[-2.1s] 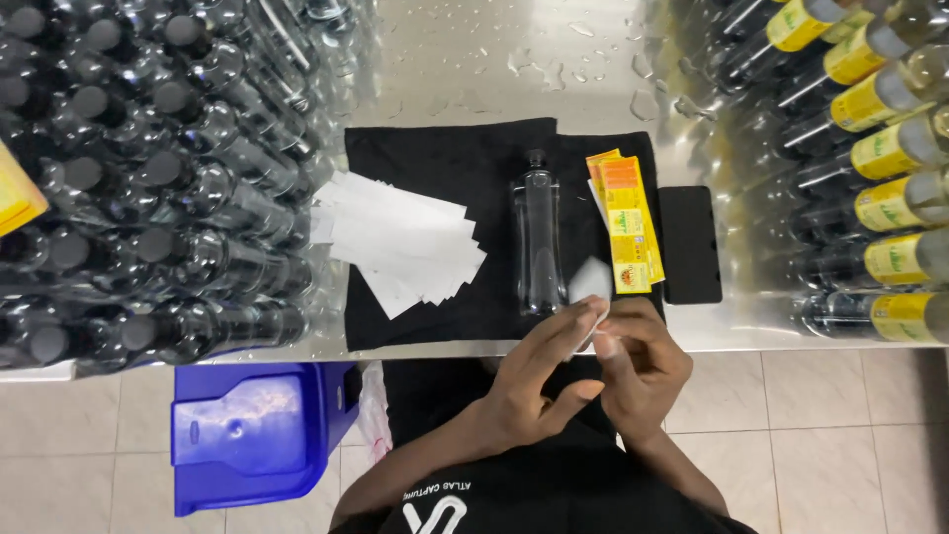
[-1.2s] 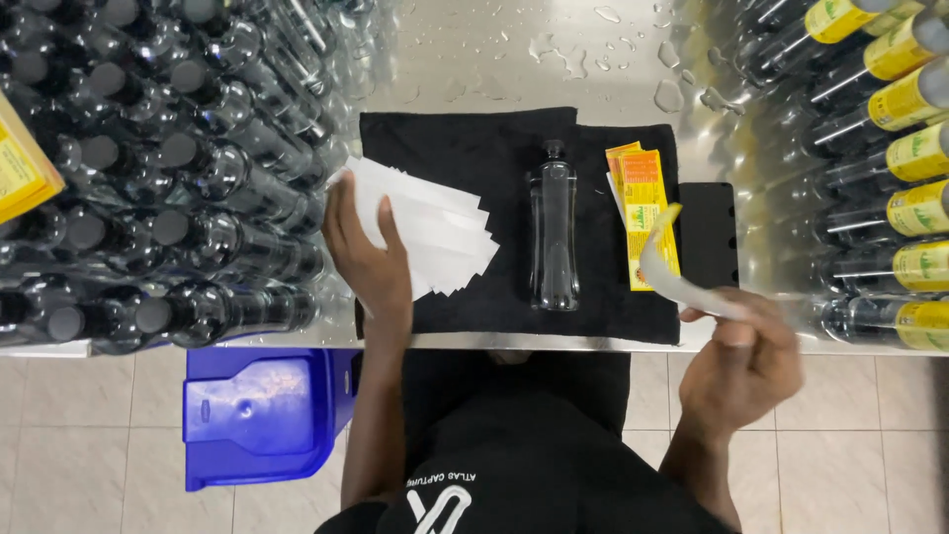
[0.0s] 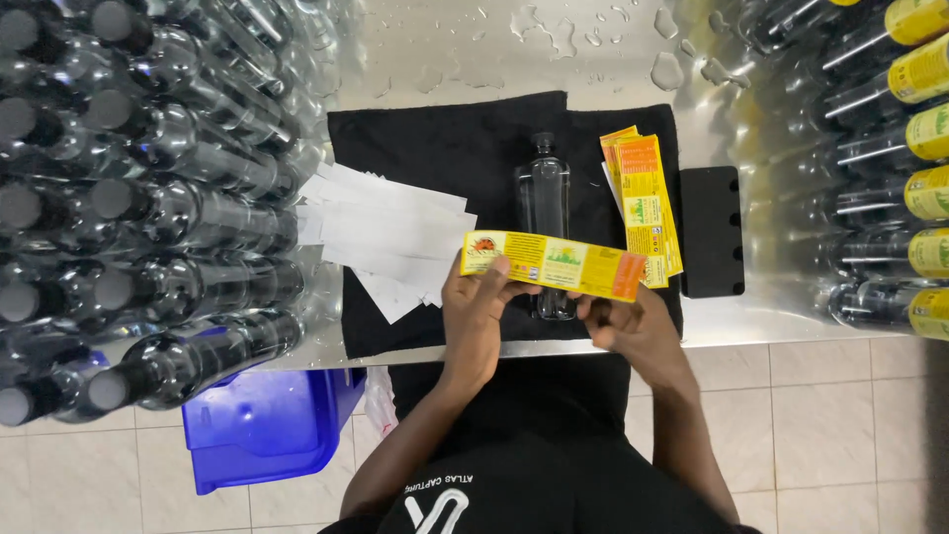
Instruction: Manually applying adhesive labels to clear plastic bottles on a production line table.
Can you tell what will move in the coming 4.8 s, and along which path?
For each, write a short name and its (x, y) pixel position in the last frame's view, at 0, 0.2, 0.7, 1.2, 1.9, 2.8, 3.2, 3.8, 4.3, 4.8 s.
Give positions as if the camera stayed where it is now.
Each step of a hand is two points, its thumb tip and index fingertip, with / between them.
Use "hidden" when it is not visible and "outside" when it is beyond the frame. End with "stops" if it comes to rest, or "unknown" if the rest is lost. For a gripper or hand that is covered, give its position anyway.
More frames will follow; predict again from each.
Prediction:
clear plastic bottle with black cap: (547, 220) (547, 220) (547, 220) (547, 220) (547, 220) (547, 220) (547, 220) (547, 220) (586, 231) (608, 244)
yellow adhesive label: (553, 264) (564, 260) (562, 226) (562, 218) (563, 217) (561, 217) (562, 217) (562, 214) (590, 254) (614, 295)
left hand: (504, 259)/(502, 244) (525, 259)/(522, 251) (523, 222)/(513, 196) (526, 215)/(517, 201) (526, 218)/(517, 217) (526, 218)/(517, 219) (526, 216)/(516, 220) (529, 215)/(521, 213) (557, 262)/(534, 222) (573, 326)/(577, 284)
right hand: (603, 334)/(587, 287) (595, 258)/(593, 266) (587, 219)/(597, 222) (584, 206)/(591, 213) (583, 201)/(592, 211) (584, 204)/(590, 213) (582, 205)/(588, 217) (572, 214)/(584, 223) (563, 314)/(557, 258) (561, 307)/(596, 270)

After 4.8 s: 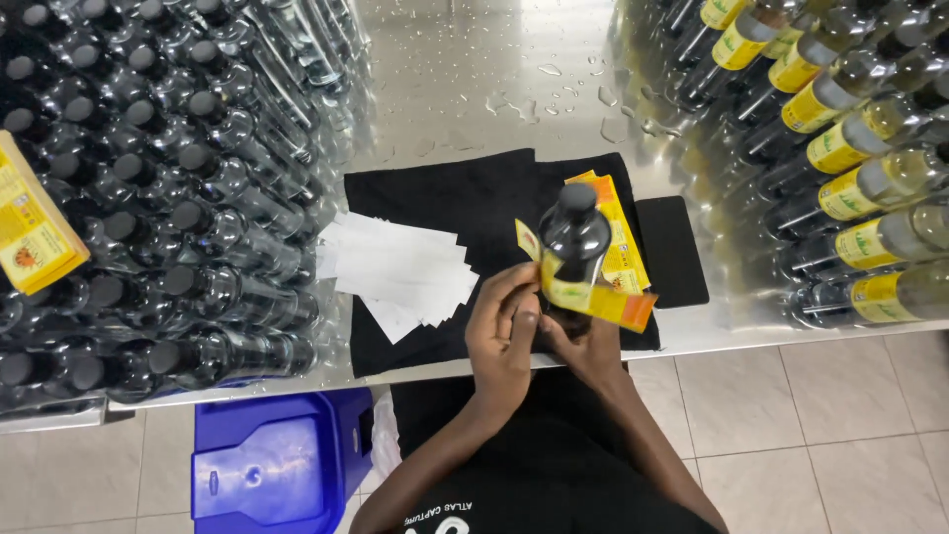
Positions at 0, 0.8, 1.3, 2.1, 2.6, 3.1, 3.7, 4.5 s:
clear plastic bottle with black cap: (572, 260) (502, 310) (513, 300) (518, 298) (526, 294) (522, 296) (528, 292) (559, 312)
yellow adhesive label: (575, 294) (516, 319) (528, 311) (525, 312) (531, 309) (535, 305) (538, 301) (572, 318)
left hand: (532, 303)/(532, 270) (448, 324)/(481, 240) (527, 311)/(491, 241) (536, 295)/(517, 249) (546, 294)/(509, 236) (551, 302)/(506, 230) (559, 294)/(519, 238) (618, 324)/(557, 258)
right hand: (540, 320)/(567, 286) (517, 347)/(546, 299) (541, 356)/(524, 327) (526, 361)/(540, 325) (529, 358)/(555, 310) (528, 355)/(564, 308) (531, 350)/(569, 308) (553, 353)/(590, 314)

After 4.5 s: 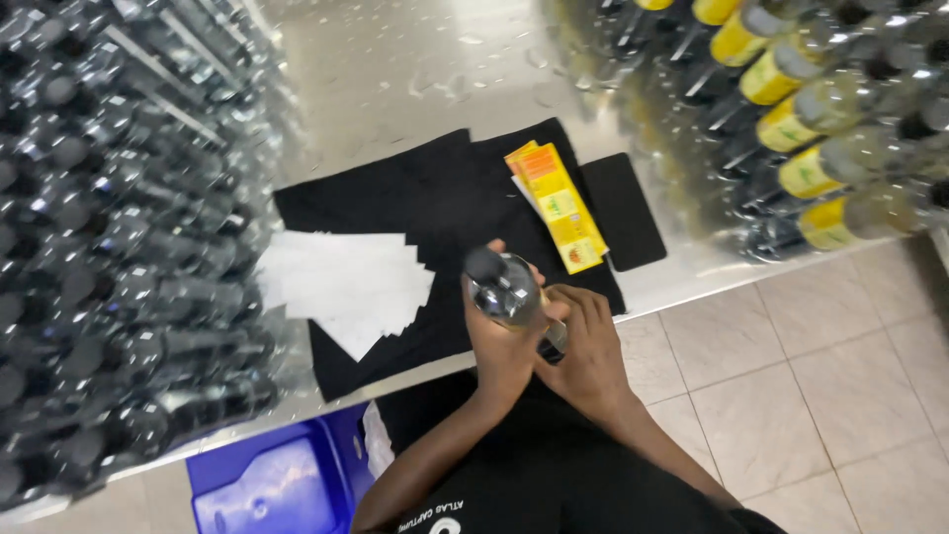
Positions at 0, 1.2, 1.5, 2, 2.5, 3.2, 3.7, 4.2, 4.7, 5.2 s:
clear plastic bottle with black cap: (515, 301) (688, 30) (689, 14) (683, 7) (678, 11) hidden hidden hidden hidden hidden
clear plastic bottle with black cap: hidden hidden hidden hidden hidden hidden (210, 48) (409, 153) (483, 237) (494, 236)
yellow adhesive label: (528, 306) (679, 46) (678, 30) (675, 20) (674, 19) hidden hidden hidden hidden hidden
left hand: (571, 307)/(500, 247) (480, 333)/(463, 298) (472, 335)/(456, 301) (478, 329)/(466, 299) (483, 331)/(474, 304) (426, 354)/(432, 339) (357, 387)/(363, 395) (386, 383)/(395, 393) (443, 362)/(448, 373) (454, 312)/(458, 305)
right hand: (518, 341)/(548, 296) (643, 81)/(673, 111) (646, 70)/(662, 91) (645, 61)/(665, 87) (644, 61)/(662, 89) (313, 119)/(314, 90) (184, 84)/(199, 39) (385, 186)/(425, 182) (467, 261)/(501, 264) (490, 252)/(509, 219)

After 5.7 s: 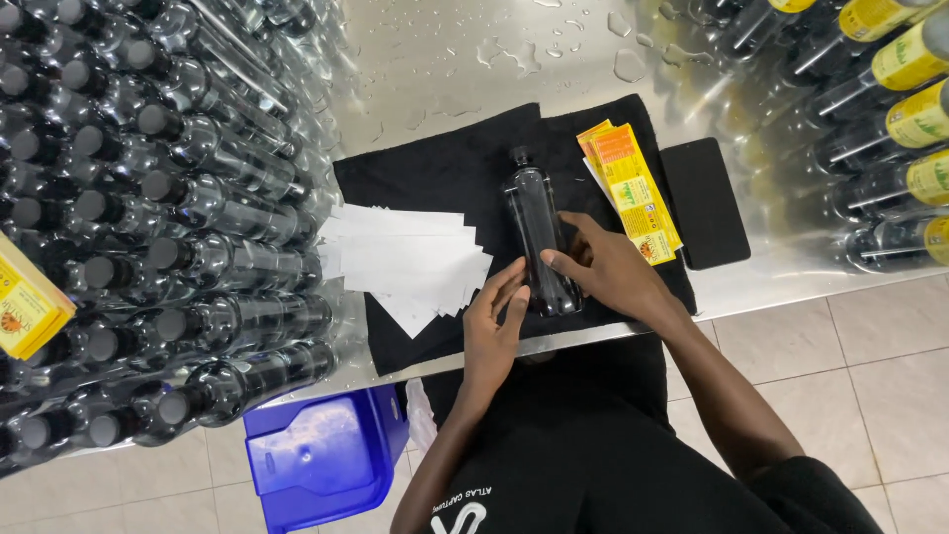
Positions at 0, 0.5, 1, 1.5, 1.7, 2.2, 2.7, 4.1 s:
yellow adhesive label: (633, 194) (633, 194) (633, 194) (633, 194) (633, 194) (633, 194) (633, 194) (607, 304)
left hand: (525, 292)/(523, 263) (526, 289)/(519, 262) (526, 313)/(511, 313) (481, 366)/(460, 346) (489, 357)/(466, 332) (496, 352)/(475, 326) (500, 347)/(481, 320) (551, 308)/(527, 268)
right hand: (546, 256)/(563, 221) (588, 249)/(598, 218) (646, 257)/(645, 243) (715, 237)/(759, 217) (692, 218)/(748, 198) (681, 220)/(741, 196) (684, 222)/(743, 194) (679, 308)/(672, 291)

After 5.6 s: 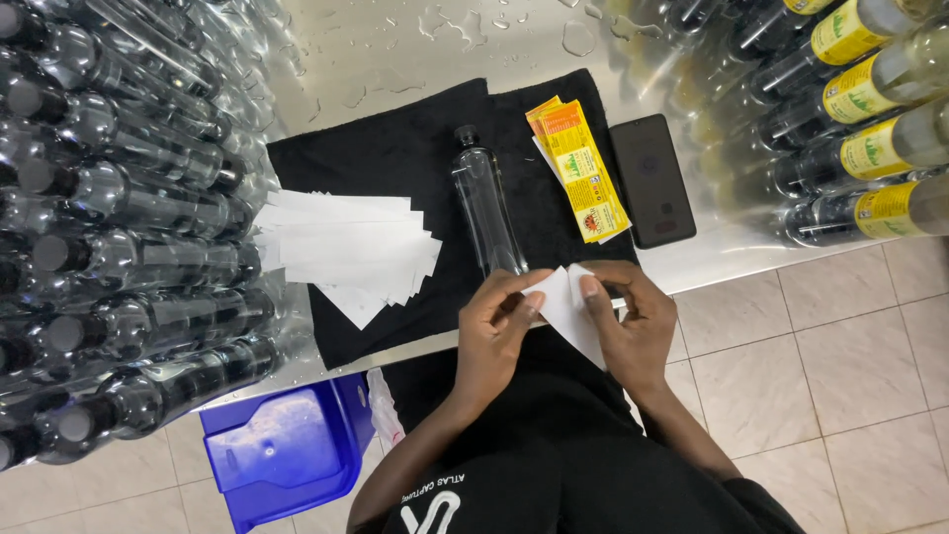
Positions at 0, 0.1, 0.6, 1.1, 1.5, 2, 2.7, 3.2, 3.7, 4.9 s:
yellow adhesive label: (575, 311) (559, 290) (539, 322) (543, 285) (573, 302) (597, 264) (480, 289) (510, 257) (529, 251) (489, 197)
white label backing strip: (569, 309) (544, 285) (541, 304) (542, 275) (582, 289) (381, 245) (343, 227) stops
left hand: (534, 294)/(542, 271) (506, 283)/(510, 256) (527, 297)/(503, 251) (556, 378)/(554, 307) (497, 357)/(524, 322) (292, 252)/(311, 235) (458, 269)/(465, 243) (468, 262)/(466, 247) (488, 260)/(480, 259) (450, 195)/(447, 192)
right hand: (586, 277)/(588, 274) (596, 283)/(599, 280) (583, 290)/(580, 266) (597, 302)/(594, 293) (524, 357)/(524, 343) (689, 279)/(688, 273) (553, 336)/(520, 339) (571, 321)/(556, 264) (555, 256)/(565, 258) (525, 210)/(532, 209)

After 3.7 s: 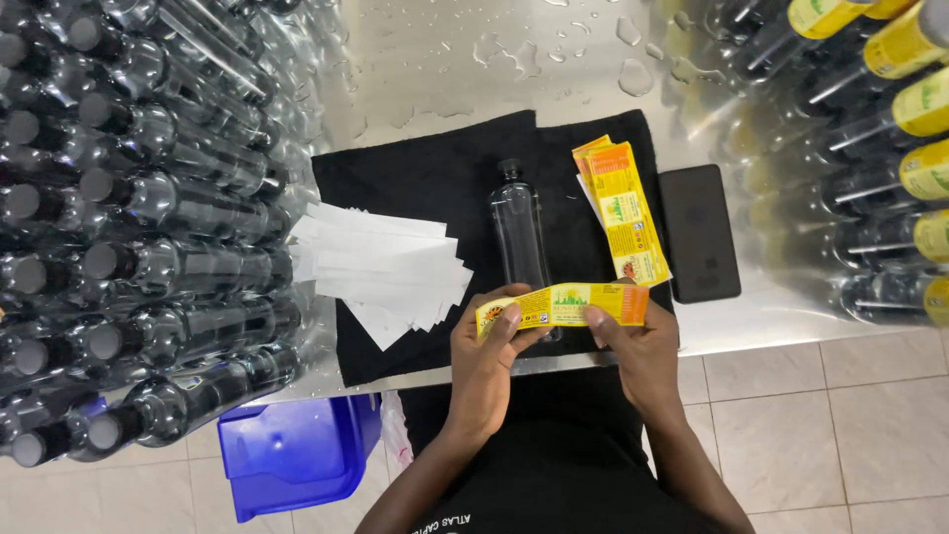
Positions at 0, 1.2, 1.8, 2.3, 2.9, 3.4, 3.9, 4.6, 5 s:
clear plastic bottle with black cap: (520, 248) (520, 248) (520, 248) (520, 248) (520, 248) (520, 248) (520, 248) (520, 248) (547, 254)
yellow adhesive label: (564, 306) (530, 250) (529, 246) (528, 241) (527, 240) (526, 240) (524, 239) (519, 237) (535, 291)
left hand: (520, 310)/(511, 305) (488, 237)/(485, 231) (488, 240)/(485, 247) (488, 239)/(485, 246) (487, 238)/(484, 243) (487, 238)/(484, 241) (485, 233)/(482, 229) (488, 238)/(480, 223) (497, 279)/(478, 239)
right hand: (588, 309)/(598, 311) (560, 253)/(568, 252) (560, 247)/(568, 246) (557, 238)/(565, 238) (556, 239)/(563, 243) (554, 240)/(561, 241) (554, 240)/(562, 244) (533, 238)/(546, 239) (516, 362)/(532, 273)

